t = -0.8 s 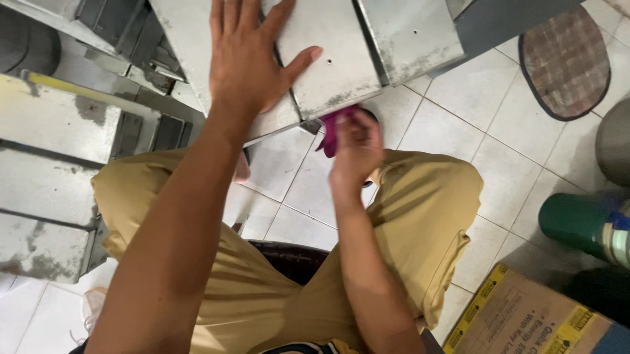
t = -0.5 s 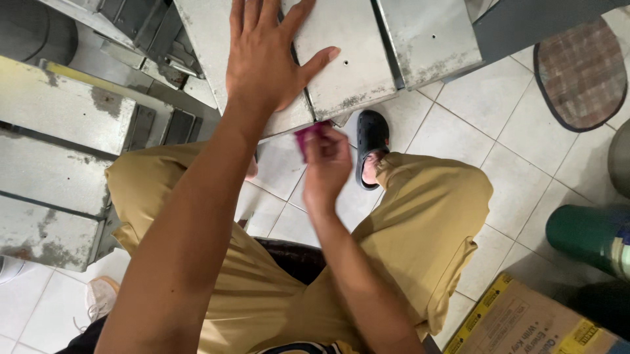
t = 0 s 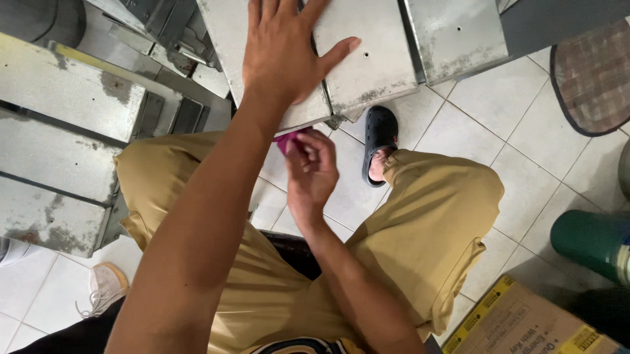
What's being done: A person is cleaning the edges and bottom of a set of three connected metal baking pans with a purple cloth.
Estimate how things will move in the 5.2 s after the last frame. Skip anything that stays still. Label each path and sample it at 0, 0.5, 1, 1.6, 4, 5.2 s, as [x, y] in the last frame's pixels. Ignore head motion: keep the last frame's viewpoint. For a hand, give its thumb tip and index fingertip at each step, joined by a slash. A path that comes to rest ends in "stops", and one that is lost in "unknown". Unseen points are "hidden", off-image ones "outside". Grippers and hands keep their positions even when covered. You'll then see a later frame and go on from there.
purple cloth: [288, 143] [281, 152] [288, 151] [295, 152] [288, 153] [279, 174]
left hand: [358, 37]/outside [358, 35]/outside [359, 32]/outside [359, 32]/outside [358, 35]/[319, 28] [354, 34]/[319, 27]
right hand: [288, 145]/[298, 137] [286, 144]/[294, 147] [295, 140]/[307, 141] [312, 133]/[320, 137] [285, 148]/[293, 146] [277, 152]/[286, 158]

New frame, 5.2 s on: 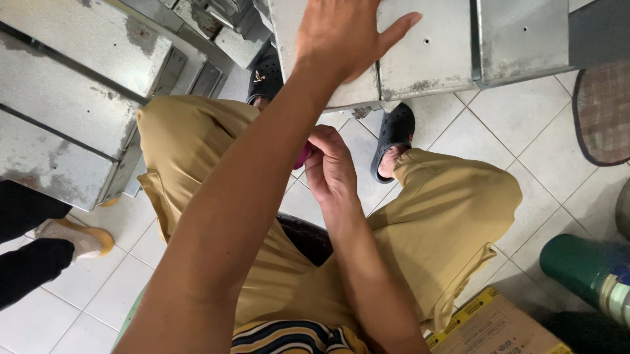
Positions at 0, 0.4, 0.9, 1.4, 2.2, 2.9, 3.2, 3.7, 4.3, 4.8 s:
purple cloth: [304, 153] [310, 145] [327, 135] [322, 134] [394, 113] [402, 114] [414, 117] [420, 128] [431, 184] [384, 203]
set of three connected metal baking pans: [421, 35] [421, 36] [422, 37] [422, 38] [418, 32] outside outside outside outside [402, 7]
left hand: [416, 16]/[376, 3] [413, 17]/[369, 10] [416, 16]/[370, 6] [416, 15]/[367, 16] [415, 12]/outside outside outside outside outside [272, 31]/[293, 34]
right hand: [306, 131]/[314, 138] [315, 133]/[326, 136] [337, 123]/[351, 129] [330, 123]/[341, 125] [419, 107]/[429, 115] [405, 113]/[421, 112] [462, 105]/[481, 111] [456, 106]/[477, 112] [469, 166]/[474, 150] [432, 148]/[411, 132]

